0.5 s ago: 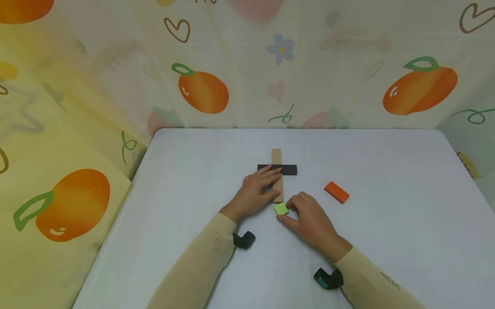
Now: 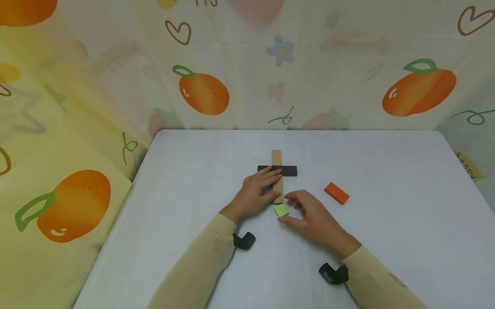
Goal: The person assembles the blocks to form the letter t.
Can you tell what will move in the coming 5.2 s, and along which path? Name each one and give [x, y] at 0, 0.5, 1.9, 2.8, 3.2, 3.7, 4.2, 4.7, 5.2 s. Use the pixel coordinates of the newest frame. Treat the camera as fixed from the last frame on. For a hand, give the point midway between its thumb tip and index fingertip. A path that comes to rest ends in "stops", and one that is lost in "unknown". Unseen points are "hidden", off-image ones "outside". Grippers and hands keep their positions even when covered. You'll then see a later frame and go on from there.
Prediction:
orange rectangular block: [336, 193] [336, 193] [336, 193] [337, 193] [335, 195] [320, 205] [311, 213] [303, 217] [302, 217]
right hand: [277, 208] [293, 189] [339, 180] [329, 192] [327, 195] [312, 205] [301, 213] [294, 217] [292, 217]

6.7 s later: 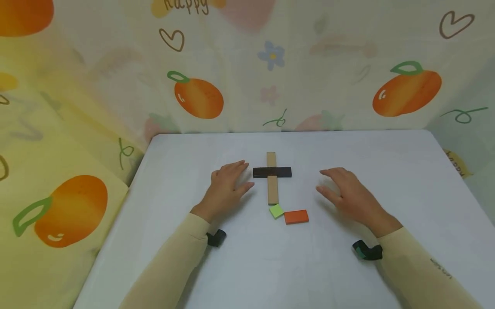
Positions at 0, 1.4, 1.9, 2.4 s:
left hand: [247, 174] [230, 159] stops
right hand: [313, 181] [317, 162] [322, 165] unknown

